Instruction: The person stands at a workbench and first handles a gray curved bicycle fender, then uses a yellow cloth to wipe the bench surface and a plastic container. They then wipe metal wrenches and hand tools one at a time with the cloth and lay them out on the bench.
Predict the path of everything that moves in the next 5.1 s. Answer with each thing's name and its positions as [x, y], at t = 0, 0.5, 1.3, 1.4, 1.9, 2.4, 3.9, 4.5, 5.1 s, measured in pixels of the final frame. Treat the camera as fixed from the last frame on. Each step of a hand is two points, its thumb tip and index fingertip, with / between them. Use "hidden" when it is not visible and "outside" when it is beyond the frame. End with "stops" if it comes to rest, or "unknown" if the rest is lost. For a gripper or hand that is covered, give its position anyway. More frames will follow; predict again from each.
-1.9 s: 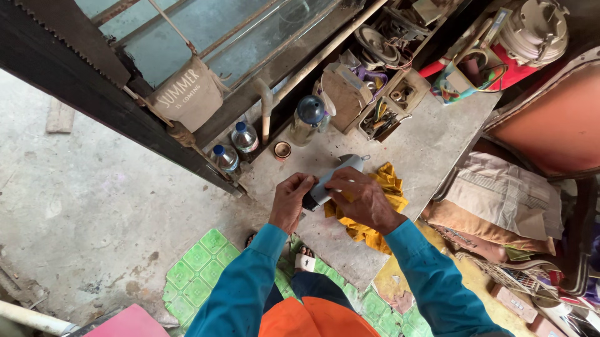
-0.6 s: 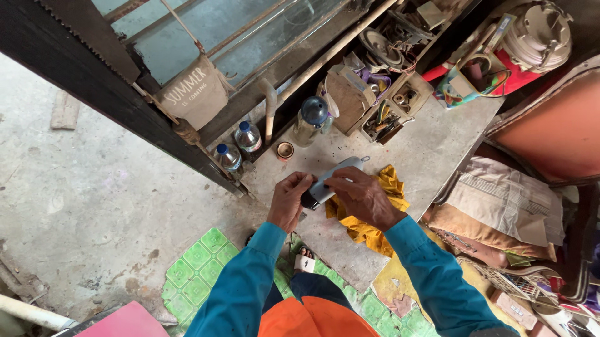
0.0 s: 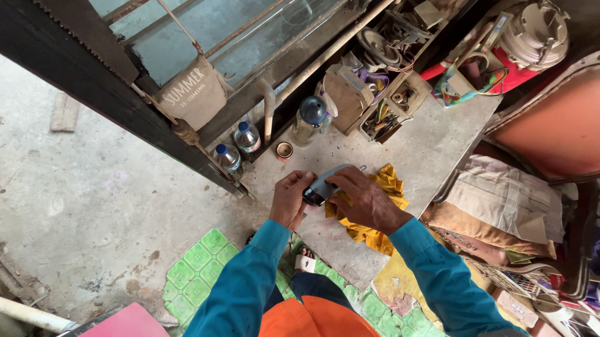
gray curved bicycle fender: [330, 178] [366, 155] [378, 145] [376, 148] [362, 157] [362, 150] [365, 147] [367, 145] [369, 141]
left hand: [309, 174]/[312, 176] [351, 133]/[353, 136] [378, 140]/[384, 140] [375, 144]/[381, 144] [361, 156]/[366, 151] [356, 148]/[357, 145] [358, 146]/[358, 143] [359, 143]/[358, 141] [361, 137]/[359, 135]
right hand: [335, 201]/[330, 179] [380, 153]/[379, 135] [386, 139]/[389, 127] [383, 143]/[386, 131] [371, 154]/[373, 138] [372, 148]/[372, 131] [374, 144]/[374, 127] [377, 141]/[377, 125] [380, 135]/[379, 118]

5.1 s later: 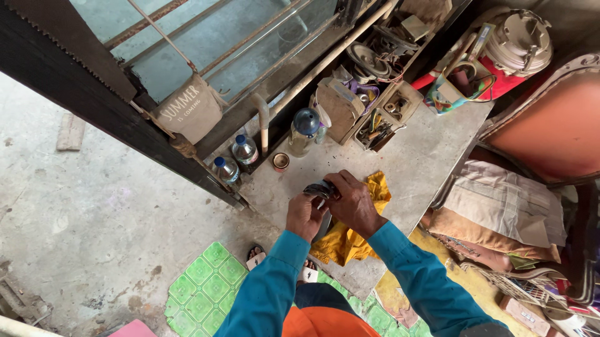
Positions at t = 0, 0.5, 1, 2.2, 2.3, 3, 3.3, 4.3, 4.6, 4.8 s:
gray curved bicycle fender: [322, 198] [320, 194] [320, 194] [308, 191] [309, 193] [294, 187] [296, 189] [305, 185] stops
left hand: [316, 189]/[315, 187] [319, 187]/[319, 185] [316, 189]/[316, 184] [282, 161]/[285, 155] [281, 162]/[283, 154] [295, 184]/[292, 168] [296, 185]/[294, 169] [301, 182]/[302, 166] stops
right hand: [328, 195]/[324, 178] [326, 191]/[323, 175] [325, 195]/[321, 175] [306, 167]/[311, 163] [300, 174]/[300, 174] [297, 179]/[292, 175] [299, 178]/[292, 176] [308, 176]/[300, 173] stops

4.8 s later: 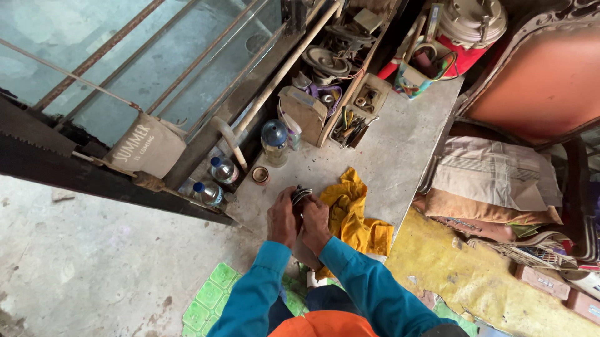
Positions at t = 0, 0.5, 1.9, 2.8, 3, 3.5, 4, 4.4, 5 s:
gray curved bicycle fender: [301, 203] [305, 211] [316, 90] [306, 114] [312, 109] [312, 108] [310, 107] stops
left hand: [297, 204]/[294, 187] [298, 209]/[300, 191] [281, 242]/[277, 218] [286, 245]/[284, 226] [289, 244]/[287, 227] [290, 244]/[290, 230] [293, 245]/[292, 232] [297, 246]/[297, 233] [331, 244]/[319, 227]
right hand: [304, 195]/[297, 194] [326, 204]/[311, 214] [307, 120]/[315, 104] [303, 116]/[314, 109] [313, 105]/[323, 95] [311, 94]/[318, 86] [310, 92]/[320, 86] [319, 97]/[325, 95] [336, 236]/[339, 199]

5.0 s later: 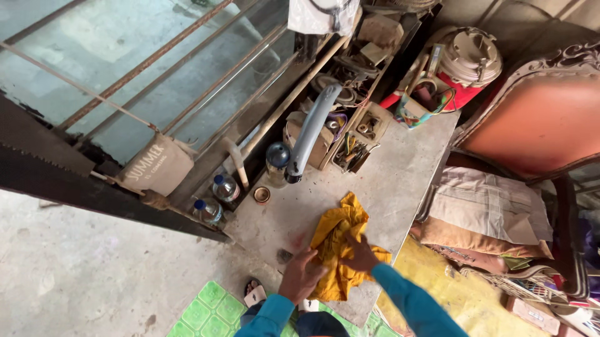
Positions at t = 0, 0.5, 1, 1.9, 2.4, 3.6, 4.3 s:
yellow cloth: [343, 245] [341, 233] [345, 220] [322, 230] [326, 215] [333, 266] [420, 266]
left hand: [326, 267]/[315, 249] [312, 218]/[320, 226] [312, 212]/[322, 221] [314, 225]/[304, 218] [307, 241]/[291, 226] [315, 264]/[300, 240] [352, 284]/[339, 252]
right hand: [331, 259]/[336, 221] [316, 230]/[307, 235] [318, 237]/[317, 231] [320, 216]/[321, 212] [297, 238]/[309, 204] [304, 287]/[308, 260] [419, 271]/[433, 253]

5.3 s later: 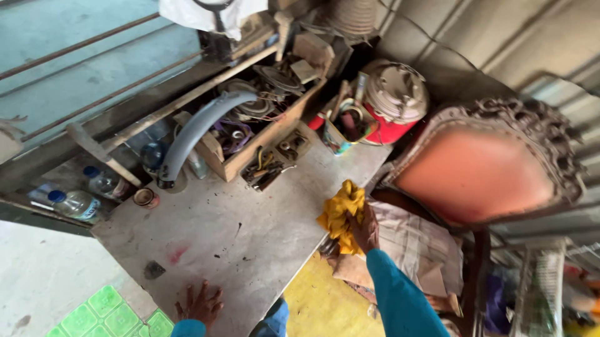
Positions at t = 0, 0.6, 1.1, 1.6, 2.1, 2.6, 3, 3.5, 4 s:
yellow cloth: [344, 216] [334, 178] [287, 232] [324, 200] [323, 193] stops
clear plastic container: [264, 170] [264, 170] [264, 170] [265, 169] [263, 192] [260, 210] [262, 235] [257, 244] [251, 259]
bunch of metal wrenches and hand tools: [264, 171] [264, 171] [264, 171] [266, 172] [265, 197] [262, 216] [261, 237] [253, 242] [253, 242]
left hand: [226, 303]/[223, 285] [236, 293]/[223, 286] [238, 258]/[225, 255] [264, 190]/[257, 195] [259, 219]/[260, 222] [252, 234]/[247, 238] [245, 248]/[239, 254] [234, 263]/[235, 270] [226, 278]/[227, 292]
right hand: [347, 210]/[362, 196] [326, 173]/[345, 156] [269, 246]/[268, 231] [324, 220]/[309, 199] [295, 203]/[297, 183] [281, 203]/[283, 202] [277, 225]/[282, 227] [268, 217]/[274, 229] [261, 236]/[263, 239]

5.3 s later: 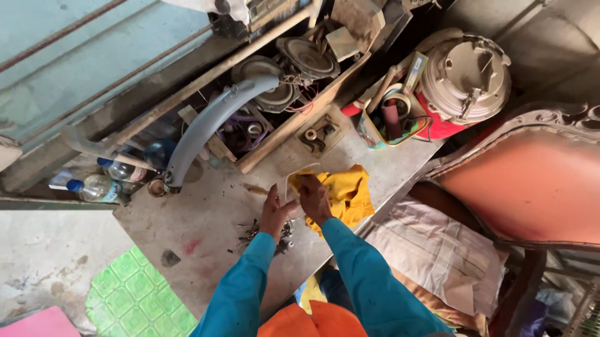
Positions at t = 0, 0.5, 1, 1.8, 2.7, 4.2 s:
yellow cloth: [341, 195] [347, 199] [348, 210] [343, 211] [275, 300] [245, 314]
clear plastic container: [300, 187] [302, 198] [316, 189] [284, 205] [237, 225] [259, 252]
left hand: [297, 199]/[279, 181] [296, 193]/[289, 183] [305, 190]/[300, 177] [274, 210]/[259, 193] [226, 237]/[221, 210] [246, 245]/[253, 227]
right hand: [299, 183]/[295, 172] [305, 195]/[299, 183] [306, 210]/[297, 204] [349, 203]/[365, 192] [304, 283]/[310, 271] [226, 270]/[234, 255]

